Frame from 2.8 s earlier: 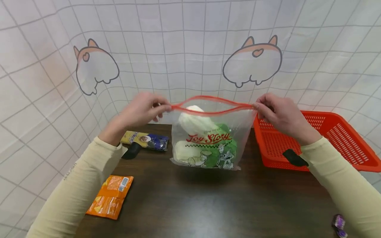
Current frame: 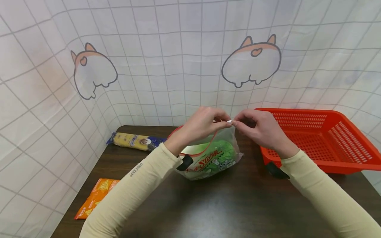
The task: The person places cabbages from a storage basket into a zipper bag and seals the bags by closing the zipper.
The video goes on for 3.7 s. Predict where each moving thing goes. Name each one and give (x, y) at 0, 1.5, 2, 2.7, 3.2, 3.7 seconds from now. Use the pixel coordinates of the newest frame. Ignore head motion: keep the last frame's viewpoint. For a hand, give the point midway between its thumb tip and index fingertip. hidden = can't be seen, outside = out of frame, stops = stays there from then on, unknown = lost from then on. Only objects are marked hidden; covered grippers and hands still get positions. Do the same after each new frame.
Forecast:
Toy Story zipper bag with cabbages: (210, 152) (206, 152) (210, 146) (215, 144) (215, 145) hidden
left hand: (228, 125) (213, 129) (198, 127) (182, 124) (174, 122) unknown
right hand: (231, 124) (238, 125) (246, 123) (259, 123) (263, 124) unknown

